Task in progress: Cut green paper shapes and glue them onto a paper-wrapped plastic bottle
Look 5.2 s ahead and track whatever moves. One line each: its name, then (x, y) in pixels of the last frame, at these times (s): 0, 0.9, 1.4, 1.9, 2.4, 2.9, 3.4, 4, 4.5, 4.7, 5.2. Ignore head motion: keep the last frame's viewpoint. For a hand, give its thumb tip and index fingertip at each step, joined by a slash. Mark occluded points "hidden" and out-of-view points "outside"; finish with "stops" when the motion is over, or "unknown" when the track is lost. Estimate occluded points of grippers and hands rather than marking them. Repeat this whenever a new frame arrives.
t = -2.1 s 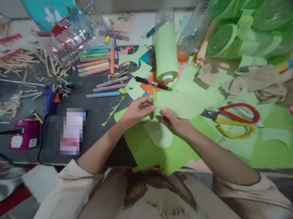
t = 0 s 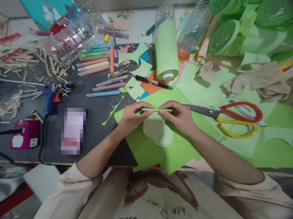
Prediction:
left hand: (154, 111)/(153, 111) (154, 110)/(149, 109) (156, 113)/(155, 112) (157, 113)/(154, 112) (157, 113)/(151, 113) (150, 110)/(147, 109) (155, 115)/(148, 107) (161, 114)/(150, 116) (133, 91)/(126, 97) (124, 91)/(121, 96) (136, 99)/(130, 90)
right hand: (156, 113)/(159, 112) (160, 110)/(161, 110) (157, 113)/(158, 113) (157, 114)/(155, 112) (157, 114)/(157, 114) (160, 109)/(161, 109) (159, 113)/(162, 112) (157, 114)/(157, 115) (165, 106)/(166, 106) (162, 107)/(164, 107) (162, 108)/(163, 109)

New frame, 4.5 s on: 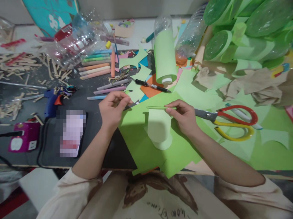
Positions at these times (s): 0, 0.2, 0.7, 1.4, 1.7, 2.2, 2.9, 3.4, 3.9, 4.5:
pale green rounded paper cutout with strip: (159, 123) (158, 124) (157, 125) (151, 126) (152, 123) (134, 106) (129, 99) stops
pale green rounded paper cutout with strip: (163, 144) (163, 144) (163, 144) (163, 144) (163, 144) (163, 144) (156, 123) stops
plastic bottle wrapped in green paper: (165, 52) (165, 52) (165, 52) (165, 52) (165, 52) (165, 52) (165, 52) (163, 53) (166, 53) (142, 107)
left hand: (133, 95)/(127, 100) (125, 95)/(122, 100) (136, 102)/(131, 93) (153, 115)/(153, 116) (146, 111)/(147, 110) (122, 90)/(119, 93) (141, 108)/(148, 108) (143, 111)/(150, 112) (146, 115)/(153, 115) (138, 105)/(140, 95)
right hand: (164, 109)/(165, 109) (162, 110)/(164, 110) (162, 111)/(162, 112) (157, 116)/(155, 115) (160, 113)/(163, 112) (171, 105)/(169, 115) (168, 104)/(164, 105) (168, 82)/(177, 90) (170, 78)/(188, 82) (164, 138)/(179, 138)

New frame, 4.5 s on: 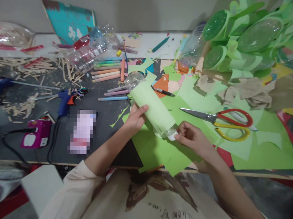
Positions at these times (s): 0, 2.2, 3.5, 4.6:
plastic bottle wrapped in green paper: (152, 106) (149, 67) (148, 70) (148, 70)
red and yellow scissors: (216, 119) (224, 113) (228, 115) (228, 115)
large bright green paper sheet: (170, 143) (170, 143) (186, 123) (164, 132)
left hand: (148, 105)/(147, 97) (136, 62)/(126, 54) (155, 118)/(151, 102) (138, 106)/(142, 106)
right hand: (170, 135)/(183, 137) (202, 103)/(202, 102) (207, 117)/(212, 117) (189, 116)/(190, 112)

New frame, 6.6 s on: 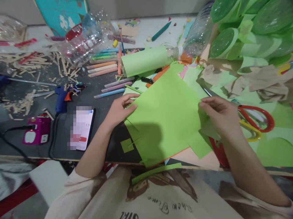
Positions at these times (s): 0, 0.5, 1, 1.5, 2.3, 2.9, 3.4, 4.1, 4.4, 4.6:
large bright green paper sheet: (166, 116) (160, 119) (160, 124) (165, 128) stops
left hand: (137, 104)/(138, 98) (137, 102)/(144, 101) (141, 110)/(151, 98) (161, 134)/(167, 122) (159, 127)/(159, 108) (158, 126)/(158, 108) (158, 125)/(159, 108) (158, 126)/(158, 108) (159, 124)/(157, 108) (155, 120)/(153, 106)
right hand: (196, 106)/(197, 107) (186, 110)/(183, 98) (168, 120)/(163, 106) (168, 116)/(160, 107) (169, 117)/(161, 109) (169, 116)/(163, 111) (168, 117)/(162, 112) (168, 116)/(162, 115) (187, 117)/(179, 111) (189, 117)/(181, 110)

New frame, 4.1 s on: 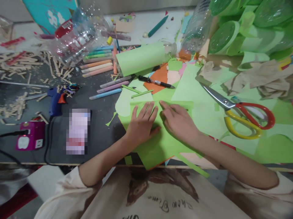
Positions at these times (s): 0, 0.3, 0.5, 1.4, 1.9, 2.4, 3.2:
large bright green paper sheet: (162, 128) (164, 127) (163, 127) (163, 128) (160, 126) (166, 124) (133, 63)
left hand: (157, 126)/(157, 108) (158, 124)/(156, 107) (154, 121)/(151, 105) (154, 116)/(157, 105) (141, 116)/(141, 104) (148, 110)/(150, 101) (134, 96)/(131, 99)
right hand: (168, 115)/(161, 115) (187, 116)/(179, 110) (188, 116)/(181, 109) (174, 113)/(163, 104) (180, 112)/(173, 104) (195, 103)/(186, 102) (240, 125)/(241, 109)

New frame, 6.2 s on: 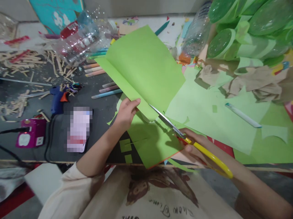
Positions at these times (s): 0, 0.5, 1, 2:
red and yellow scissors: (185, 138) (185, 139) (184, 139) (186, 144)
large bright green paper sheet: (142, 72) (150, 78) (150, 80) (155, 88)
left hand: (140, 97)/(131, 105) (144, 100)/(143, 101) (146, 102)/(145, 103) (144, 100)/(144, 98)

